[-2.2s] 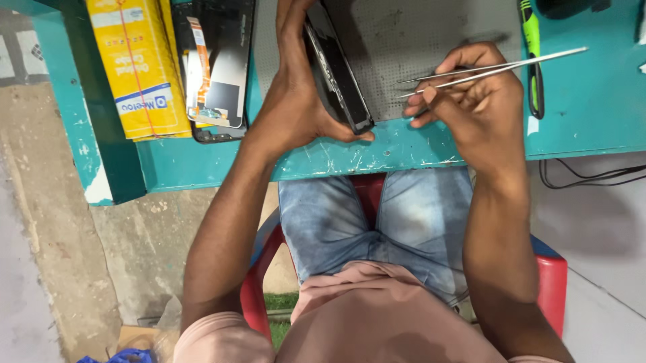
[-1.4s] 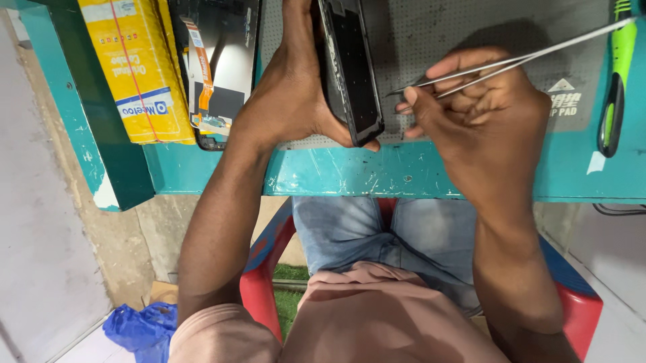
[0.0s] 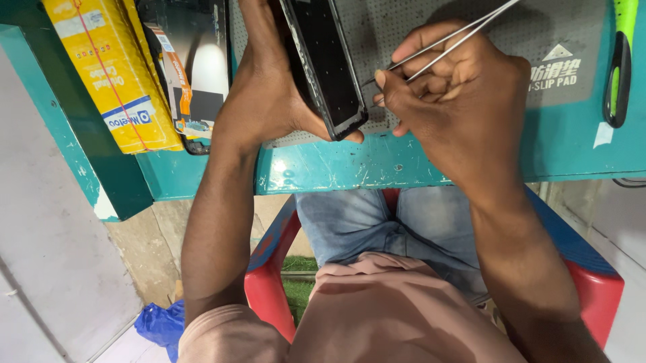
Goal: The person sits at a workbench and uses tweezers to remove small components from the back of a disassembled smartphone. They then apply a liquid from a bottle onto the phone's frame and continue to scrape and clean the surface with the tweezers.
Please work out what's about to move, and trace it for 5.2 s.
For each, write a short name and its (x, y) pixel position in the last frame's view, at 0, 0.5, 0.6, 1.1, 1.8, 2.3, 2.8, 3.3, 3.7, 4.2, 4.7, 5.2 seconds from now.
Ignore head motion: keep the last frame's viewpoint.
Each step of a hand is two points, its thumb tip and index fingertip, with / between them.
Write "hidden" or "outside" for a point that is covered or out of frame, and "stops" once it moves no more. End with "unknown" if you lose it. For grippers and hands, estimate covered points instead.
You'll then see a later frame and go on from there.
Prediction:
black smartphone frame: (323, 63) (324, 61) (324, 61) (324, 61) (322, 57) (322, 53) (325, 51) (319, 54) (322, 52) (324, 47) (322, 45) (318, 41)
metal tweezers: (456, 40) (449, 49) (448, 51) (446, 59) (437, 61) (509, 182) (443, 199) (561, 132) (482, 54) (475, 44) (469, 40) (461, 42)
right hand: (382, 71)/(403, 47) (381, 77)/(393, 59) (379, 78)/(391, 62) (385, 89)/(395, 77) (399, 96)/(397, 91) (445, 117)/(454, 113) (442, 166)/(438, 164) (461, 127)/(494, 115) (382, 83)/(413, 57) (384, 72)/(412, 55) (380, 64)/(409, 44) (380, 75)/(403, 54)

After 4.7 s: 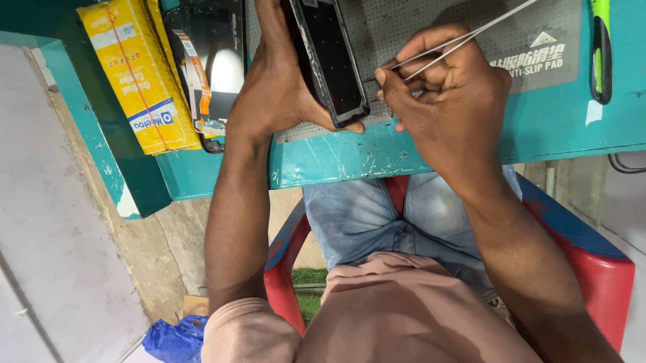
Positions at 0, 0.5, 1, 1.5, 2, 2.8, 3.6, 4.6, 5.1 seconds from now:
black smartphone frame: (329, 55) (325, 52) (327, 50) (326, 48) (322, 20) (329, 25) (319, 17) (328, 21) (325, 17)
metal tweezers: (456, 43) (450, 45) (455, 49) (449, 54) (463, 28) (411, 191) (501, 31) (454, 8) (451, 8)
left hand: (356, 130)/outside (355, 130)/outside (353, 127)/outside (350, 126)/outside (361, 130)/outside (362, 126)/outside (359, 117)/outside stops
right hand: (381, 67)/(405, 49) (382, 77)/(401, 58) (385, 79)/(405, 61) (387, 86)/(404, 69) (396, 88)/(411, 66) (428, 150)/(425, 139) (408, 58)/(431, 36) (380, 49)/(397, 29) (378, 47)/(396, 29)

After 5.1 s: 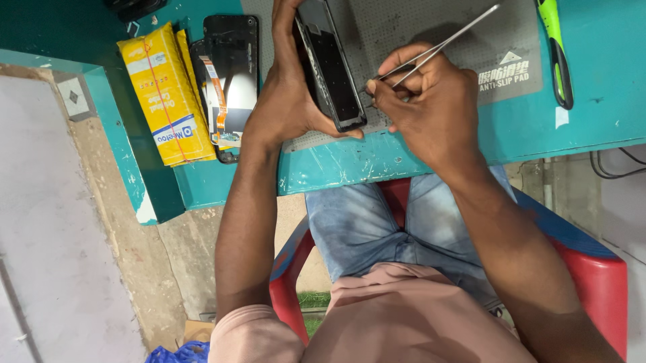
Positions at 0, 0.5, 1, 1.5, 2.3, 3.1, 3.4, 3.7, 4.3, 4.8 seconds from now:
metal tweezers: (428, 54) (425, 52) (424, 52) (421, 52) (419, 57) (423, 67) (422, 64) (419, 65) stops
right hand: (372, 84)/(386, 71) (373, 84)/(385, 69) (373, 87)/(384, 74) (372, 89)/(382, 76) (376, 97)/(386, 86) (376, 107)/(386, 91) (376, 109)/(386, 92) (385, 111)/(386, 94) stops

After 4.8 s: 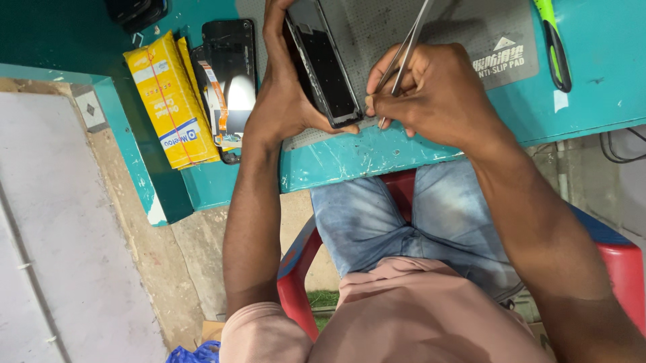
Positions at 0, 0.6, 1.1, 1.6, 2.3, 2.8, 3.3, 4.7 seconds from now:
black smartphone frame: (321, 61) (321, 60) (320, 60) (318, 61) (302, 62) (248, 91) (234, 113) (269, 114)
metal tweezers: (404, 54) (403, 56) (403, 55) (403, 59) (437, 49) (426, 20) (360, 36) (351, 36)
left hand: (354, 136)/(284, 6) (354, 135)/(282, 5) (354, 135)/(281, 4) (356, 134)/(284, 7) (355, 139)/(258, 28) (214, 132)/(195, 73) (193, 163)/(132, 102) (320, 165)/(224, 125)
right hand: (377, 101)/(374, 88) (376, 102)/(372, 95) (376, 101)/(373, 96) (374, 100)/(370, 91) (389, 75)/(398, 60) (387, 68)/(415, 2) (378, 77)/(378, 55) (325, 166)/(328, 64)

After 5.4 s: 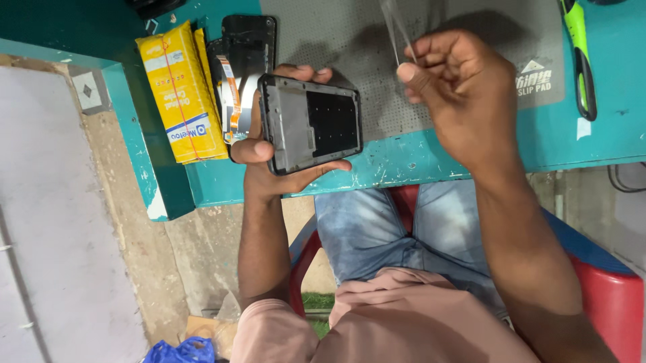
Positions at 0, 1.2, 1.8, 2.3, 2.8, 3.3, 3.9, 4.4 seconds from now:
metal tweezers: (400, 42) (402, 52) (403, 53) (399, 56) (394, 59) (395, 61) (389, 65) (391, 65)
left hand: (352, 172)/(297, 105) (299, 177)/(300, 86) (327, 180)/(285, 84) (281, 163)/(289, 81) (344, 177)/(297, 88) (353, 173)/(301, 87) (343, 182)/(293, 86) (349, 180)/(289, 83)
right hand: (400, 70)/(411, 55) (374, 74)/(402, 43) (377, 78)/(400, 48) (374, 81)/(397, 54) (366, 82)/(392, 53) (370, 87)/(389, 59) (368, 95)/(385, 66) (368, 94)/(386, 65)

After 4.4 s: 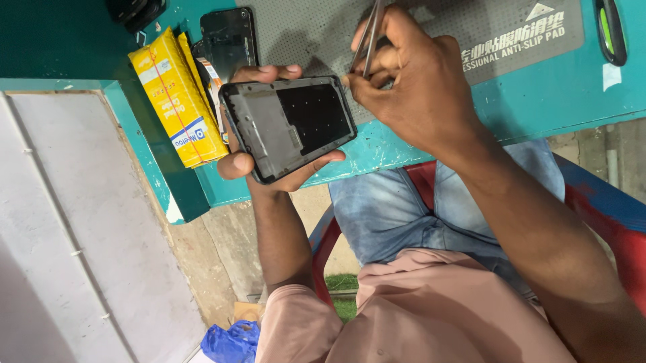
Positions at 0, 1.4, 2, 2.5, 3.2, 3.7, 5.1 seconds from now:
black smartphone frame: (288, 126) (285, 127) (287, 129) (288, 130) (281, 138) (281, 137) (282, 132)
left hand: (338, 173)/(256, 80) (346, 165)/(268, 81) (347, 164)/(267, 83) (351, 161)/(269, 82) (350, 165)/(251, 162) (349, 163)/(251, 160) (351, 162)/(251, 153)
right hand: (348, 76)/(362, 41) (347, 69)/(367, 35) (346, 67)/(368, 29) (346, 62)/(368, 23) (341, 68)/(364, 33) (342, 75)/(358, 41) (344, 68)/(359, 36)

